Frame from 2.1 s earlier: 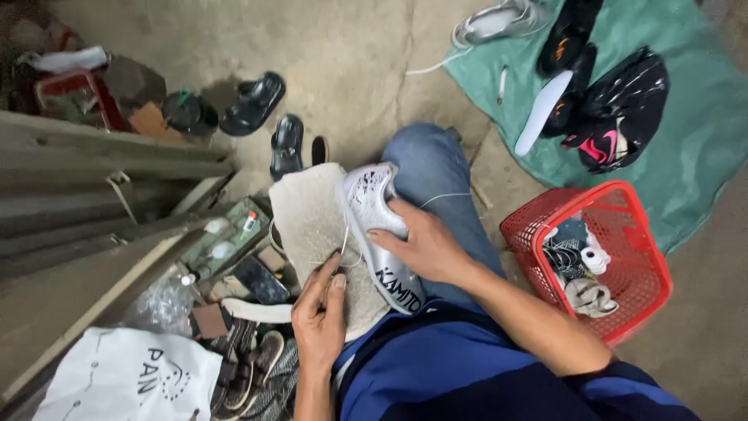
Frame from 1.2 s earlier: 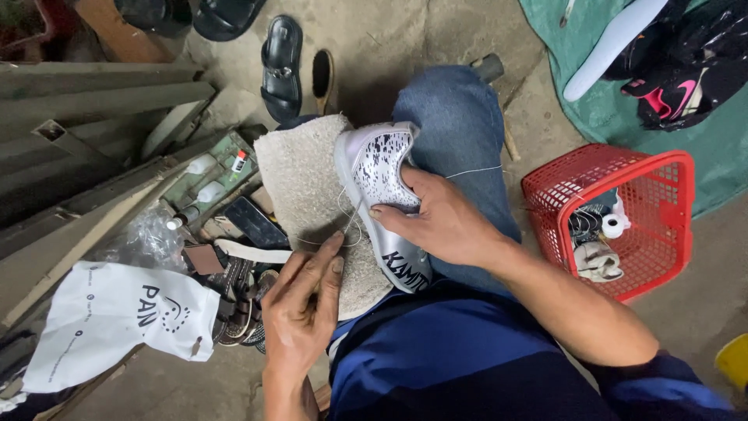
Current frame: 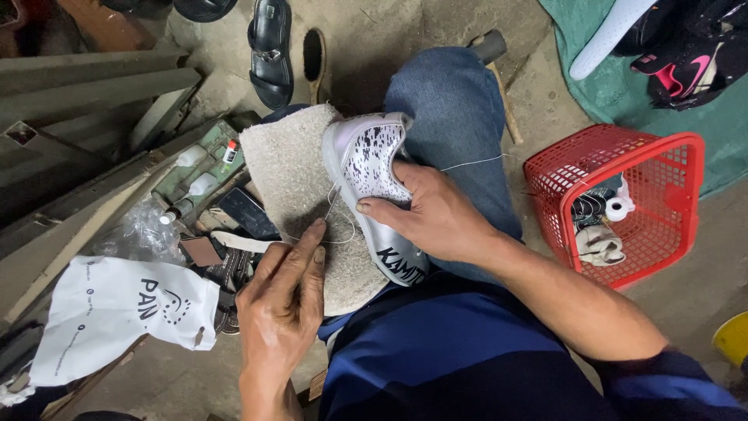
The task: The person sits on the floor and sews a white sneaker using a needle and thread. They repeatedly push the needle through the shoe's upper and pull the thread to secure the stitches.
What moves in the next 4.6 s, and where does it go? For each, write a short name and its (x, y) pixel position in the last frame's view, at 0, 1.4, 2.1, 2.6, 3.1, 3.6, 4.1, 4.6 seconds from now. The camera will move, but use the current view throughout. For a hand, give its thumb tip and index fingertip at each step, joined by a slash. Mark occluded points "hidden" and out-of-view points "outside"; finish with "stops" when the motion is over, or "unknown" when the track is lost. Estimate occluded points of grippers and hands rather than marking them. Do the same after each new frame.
white Kamito sneaker: (374, 196) (377, 193) (379, 200) (377, 201) (378, 210) (376, 216) (374, 218) (375, 209)
sewing awl needle: (331, 208) (345, 180) (348, 176) hidden hidden hidden hidden hidden
white sewing thread: (470, 164) (470, 164) (470, 164) (470, 164) (470, 164) (406, 194) (335, 208) hidden
left hand: (318, 256)/(319, 226) (321, 233)/(341, 183) (324, 227)/(347, 196) (330, 213)/(354, 188) (320, 218)/(340, 192) (320, 212)/(320, 202) (325, 201)/(322, 197) (326, 198)/(327, 199)
right hand: (364, 203)/(378, 204) (373, 199)/(378, 207) (373, 198)/(368, 192) (373, 196)/(365, 195) (421, 195)/(407, 191) (446, 219)/(427, 217) (377, 163)/(397, 180) (380, 169)/(384, 183)

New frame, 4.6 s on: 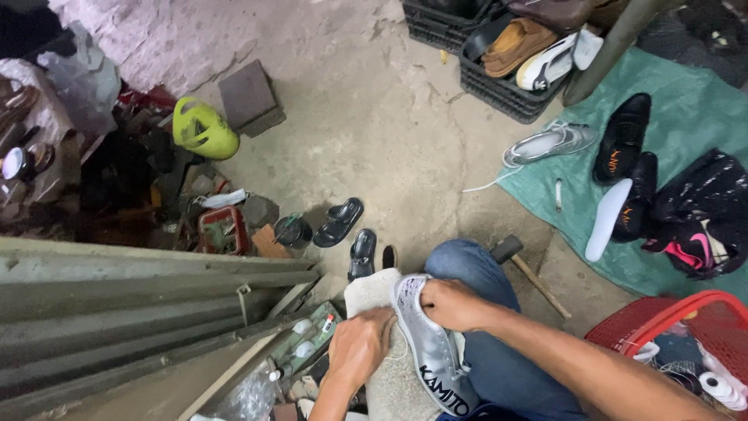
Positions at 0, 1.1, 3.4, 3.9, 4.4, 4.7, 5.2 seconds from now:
white Kamito sneaker: (428, 339) (436, 335) hidden (434, 332) (435, 323) stops
sewing awl needle: hidden hidden hidden (401, 339) (410, 348) (414, 354) (421, 349)
white sewing thread: hidden (400, 348) (475, 290) (489, 286) (398, 323) (406, 322) (460, 297)
left hand: (391, 319)/(393, 323) (410, 315)/(377, 329) unknown
right hand: (429, 309)/(432, 319) (437, 301)/(445, 308) (403, 305)/(396, 281) (410, 318)/(402, 290) (462, 295)/(456, 291) (469, 304)/(465, 296) (470, 296)/(466, 311)

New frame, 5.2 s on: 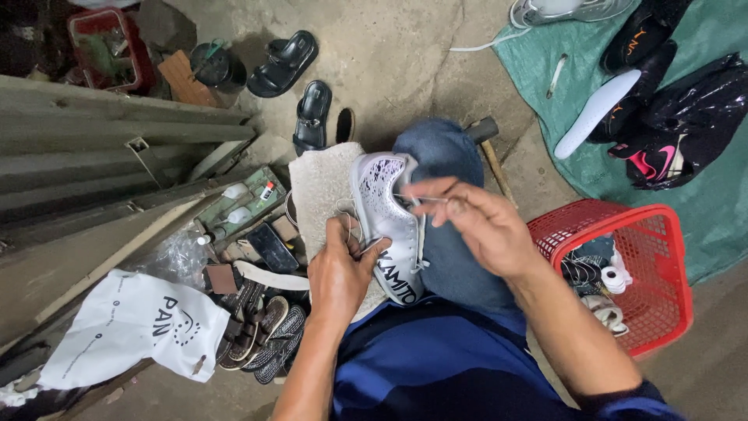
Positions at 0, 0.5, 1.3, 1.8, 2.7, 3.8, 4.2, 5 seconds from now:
sewing awl needle: (367, 248) (351, 219) (339, 209) (350, 214) (125, 343) (321, 244) (328, 240) (343, 229)
white sewing thread: (423, 199) (456, 187) (439, 165) (442, 163) (288, 244) (431, 208) (443, 216) (454, 197)
left hand: (387, 245)/(351, 230) (368, 228)/(344, 212) (333, 209)/(328, 203) (353, 226)/(352, 207) (178, 318)/(184, 332) (363, 232)/(370, 220) (370, 219)/(377, 217) (343, 260)/(338, 249)
right hand: (442, 208)/(432, 224) (498, 171)/(516, 155) (376, 220)/(382, 163) (377, 222)/(384, 167) (382, 224)/(410, 156) (494, 179)/(488, 213) (492, 198)/(491, 221) (395, 221)/(402, 181)

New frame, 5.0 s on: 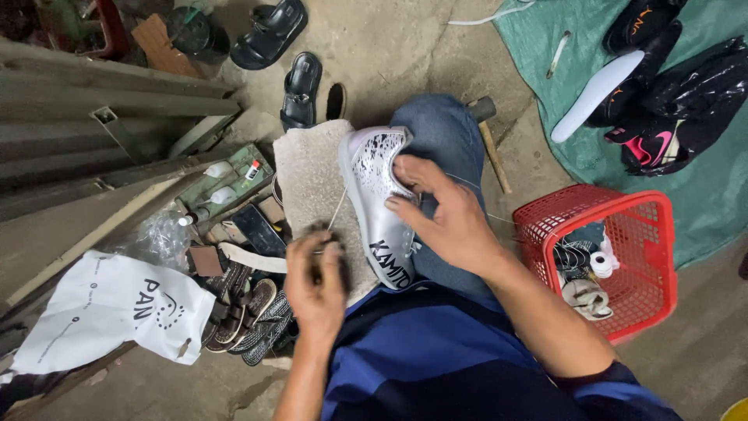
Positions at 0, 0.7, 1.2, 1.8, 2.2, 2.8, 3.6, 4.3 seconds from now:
white Kamito sneaker: (379, 206) (375, 204) (374, 204) (376, 201) (376, 198) (380, 212) (381, 213) (374, 220)
sewing awl needle: (335, 213) (343, 204) (342, 200) (350, 190) (356, 186) hidden hidden hidden
white sewing thread: (467, 184) (467, 184) (467, 184) (467, 184) (467, 184) (467, 184) (433, 160) (424, 205)
left hand: (334, 246)/(330, 234) (329, 239)/(337, 212) (324, 240)/(333, 209) (319, 232)/(346, 195) (326, 230)/(351, 186) (340, 213)/(359, 192) (332, 204)/(336, 192) (313, 206)/(327, 187)
right hand: (391, 206)/(400, 162) (371, 198)/(372, 180) (371, 205)/(392, 204) (372, 206)/(372, 212) (374, 203)/(382, 216) (376, 205)/(372, 205) (435, 170)/(428, 167) (444, 212)/(436, 217)

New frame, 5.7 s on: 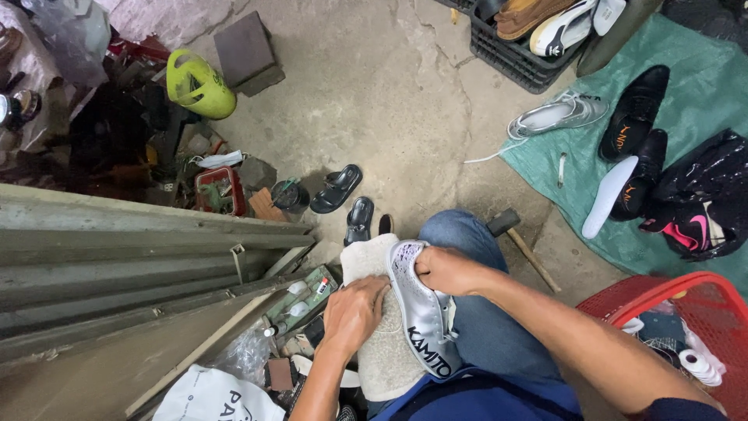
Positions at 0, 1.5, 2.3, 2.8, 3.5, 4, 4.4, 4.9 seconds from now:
white Kamito sneaker: (421, 309) (417, 303) (417, 301) (418, 303) (420, 300) (419, 288) (415, 294) (419, 288)
sewing awl needle: hidden hidden hidden hidden hidden hidden (380, 321) (409, 301)
white sewing thread: hidden (388, 316) (385, 307) (390, 298) (395, 290) (341, 332) (380, 285) (469, 254)
left hand: (384, 288)/(390, 283) (372, 328)/(331, 320) (379, 305)/(381, 292) (395, 302)/(392, 320) (396, 299)/(396, 296) (249, 418)/outside (389, 323)/(341, 287) (430, 304)/(369, 261)
right hand: (428, 278)/(436, 279) (426, 274)/(411, 270) (404, 285)/(392, 262) (404, 294)/(385, 262) (407, 293)/(392, 262) (442, 261)/(433, 253) (431, 271)/(420, 266) (494, 249)/(511, 263)

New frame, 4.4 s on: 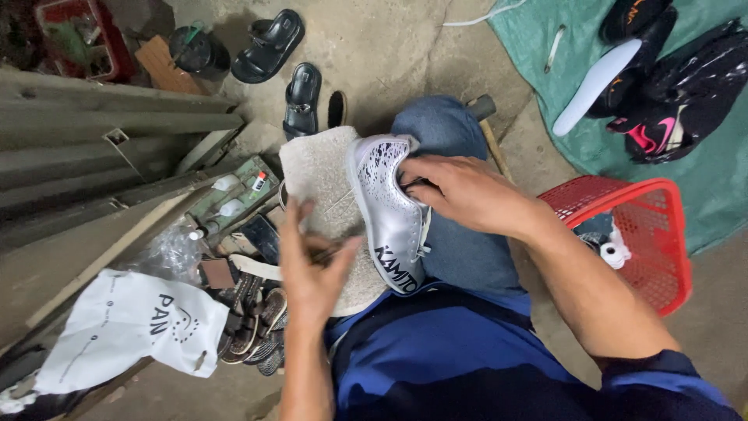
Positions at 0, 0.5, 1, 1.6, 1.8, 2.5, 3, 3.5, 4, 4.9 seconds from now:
sewing awl needle: (341, 241) (380, 220) (329, 234) (336, 230) (338, 229) (342, 223) (344, 221) (354, 213) (350, 204) (366, 191)
white sewing thread: (345, 201) (452, 157) (437, 192) (466, 211) (364, 212) (460, 172) stops
left hand: (352, 241)/(288, 199) (405, 222)/(327, 167) (366, 223)/(369, 214) (376, 215)/(375, 210) (367, 223)/(368, 216) (334, 264)/(330, 235) (333, 260)/(333, 234) (337, 252)/(342, 227) (330, 249)/(344, 218) (350, 230)/(366, 203)
right hand: (413, 184)/(396, 175) (486, 153)/(502, 172) (475, 161)/(467, 183) (487, 201)/(487, 217) (438, 196)/(432, 160) (382, 211)/(376, 188) (384, 214)/(380, 202) (383, 212)/(384, 205) (380, 215)/(385, 193) (387, 207)/(382, 200)

